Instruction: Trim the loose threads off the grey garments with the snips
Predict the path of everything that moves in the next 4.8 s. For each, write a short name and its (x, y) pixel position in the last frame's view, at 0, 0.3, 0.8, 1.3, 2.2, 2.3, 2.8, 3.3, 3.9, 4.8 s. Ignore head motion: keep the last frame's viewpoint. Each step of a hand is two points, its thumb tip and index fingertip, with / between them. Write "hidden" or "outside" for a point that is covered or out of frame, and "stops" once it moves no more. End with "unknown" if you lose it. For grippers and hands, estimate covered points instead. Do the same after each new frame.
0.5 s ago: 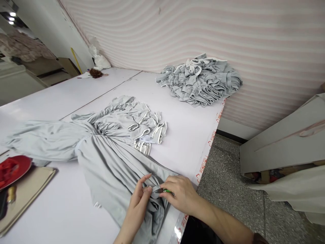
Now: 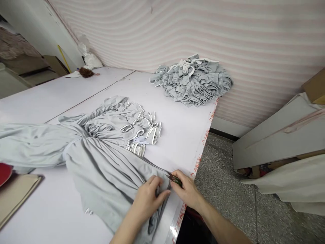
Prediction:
green-handled thread snips: (174, 179) (171, 177) (165, 194) (165, 191) (160, 192) (160, 192) (164, 191) (157, 193) (171, 185) (162, 197)
left hand: (161, 187)/(160, 187) (160, 189)/(161, 195) (147, 198)/(151, 198) (145, 201)/(148, 205) (143, 186)/(143, 179) (144, 186)/(144, 179) (139, 188)/(140, 180) (139, 189)/(141, 180) (160, 195)/(159, 196) (144, 208)/(147, 210)
right hand: (173, 181)/(171, 180) (171, 182)/(169, 178) (163, 198)/(159, 191) (160, 198)/(158, 189) (157, 197)/(156, 189) (156, 196)/(155, 189) (160, 193)/(161, 191) (154, 197)/(152, 192) (169, 190)/(166, 184) (156, 200)/(154, 197)

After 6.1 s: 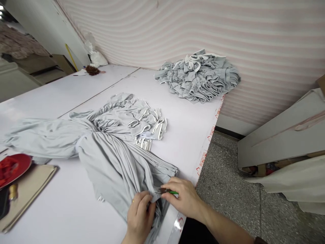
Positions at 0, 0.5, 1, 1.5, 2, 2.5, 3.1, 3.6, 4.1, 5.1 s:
green-handled thread snips: (167, 191) (166, 189) (165, 190) (173, 180) (169, 189) (168, 191) (167, 185) (163, 185) (166, 186) (172, 177)
left hand: (150, 197)/(153, 198) (148, 185)/(148, 179) (149, 184)/(149, 180) (164, 188)/(162, 190) (152, 195)/(155, 197) (151, 195)/(155, 199) (151, 188)/(150, 183) (150, 182)/(151, 180) (152, 180)/(151, 179) (162, 187)/(164, 191)
right hand: (162, 193)/(159, 188) (163, 193)/(160, 185) (160, 192)/(158, 187) (173, 182)/(169, 180) (170, 192)/(164, 188) (163, 193)/(160, 188) (167, 190)/(162, 186) (160, 190)/(158, 186) (162, 190)/(161, 184) (173, 181)/(170, 176)

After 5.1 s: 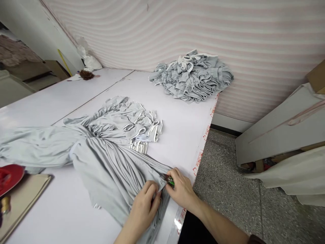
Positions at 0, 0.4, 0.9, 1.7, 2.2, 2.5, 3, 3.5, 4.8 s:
green-handled thread snips: (168, 179) (166, 191) (166, 193) (163, 189) (161, 190) (168, 183) (171, 177) (166, 190) (164, 188)
left hand: (158, 190)/(160, 195) (148, 201)/(152, 203) (146, 202)/(147, 210) (146, 197)/(146, 194) (145, 187)/(145, 177) (149, 188)/(146, 190) (161, 187)/(160, 192) (148, 197)/(151, 198) (146, 185)/(146, 178)
right hand: (169, 183)/(167, 178) (165, 195)/(162, 191) (160, 197)/(157, 192) (162, 193)/(157, 190) (155, 195)/(154, 190) (163, 185)/(162, 184) (172, 180)/(168, 176) (161, 195)/(158, 189) (159, 193)/(156, 188)

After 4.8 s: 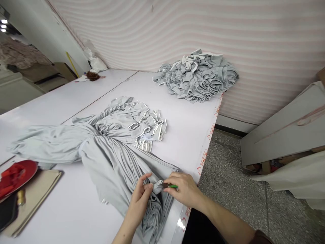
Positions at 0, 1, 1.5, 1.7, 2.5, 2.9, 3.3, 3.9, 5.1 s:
green-handled thread snips: (169, 186) (180, 174) (173, 176) (169, 183) (169, 188) (168, 187) (168, 185) (163, 185) (173, 184)
left hand: (151, 182)/(151, 175) (159, 182)/(157, 185) (161, 185)/(161, 189) (154, 190)/(158, 189) (150, 195)/(153, 205) (150, 195)/(153, 204) (149, 183)/(149, 176) (149, 179)/(150, 172) (156, 191)/(160, 194)
right hand: (164, 190)/(161, 185) (176, 177)/(174, 173) (173, 179)/(170, 174) (170, 184)/(166, 181) (163, 192)/(160, 188) (162, 192)/(160, 188) (166, 188)/(162, 184) (159, 188)/(159, 183) (173, 188)/(168, 184)

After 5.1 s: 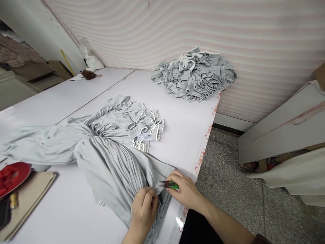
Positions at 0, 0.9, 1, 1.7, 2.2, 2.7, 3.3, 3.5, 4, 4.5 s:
green-handled thread snips: (170, 184) (167, 188) (168, 187) (164, 184) (167, 181) (178, 173) (170, 170) (175, 171) (167, 183) (169, 191)
left hand: (153, 192)/(157, 196) (150, 196)/(152, 203) (149, 195)/(151, 202) (149, 180)/(148, 178) (150, 178)/(149, 176) (156, 181)/(154, 186) (165, 181)/(163, 184) (165, 180)/(164, 185) (153, 193)/(156, 194) (150, 194)/(153, 199)
right hand: (170, 189)/(165, 185) (161, 192)/(160, 190) (162, 192)/(161, 188) (161, 188)/(159, 184) (161, 185)/(159, 181) (175, 176)/(173, 172) (170, 173)/(169, 171) (172, 173)/(171, 171) (168, 186)/(163, 183) (163, 193)/(160, 188)

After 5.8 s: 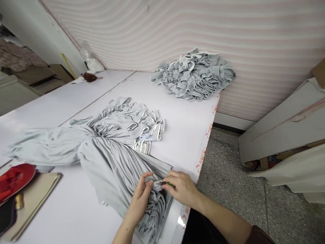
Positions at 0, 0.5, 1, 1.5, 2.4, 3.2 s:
green-handled thread snips: (167, 184) (177, 182) (173, 191) (172, 192) (165, 191) (169, 189)
left hand: (150, 179)/(151, 175) (168, 193)/(169, 197) (156, 198)/(160, 198) (155, 200)/(158, 200) (156, 185)/(154, 178) (158, 185)/(156, 178)
right hand: (163, 187)/(162, 182) (180, 187)/(173, 181) (169, 196)/(167, 191) (167, 196)/(166, 190) (162, 194)/(160, 189) (165, 194)/(163, 188)

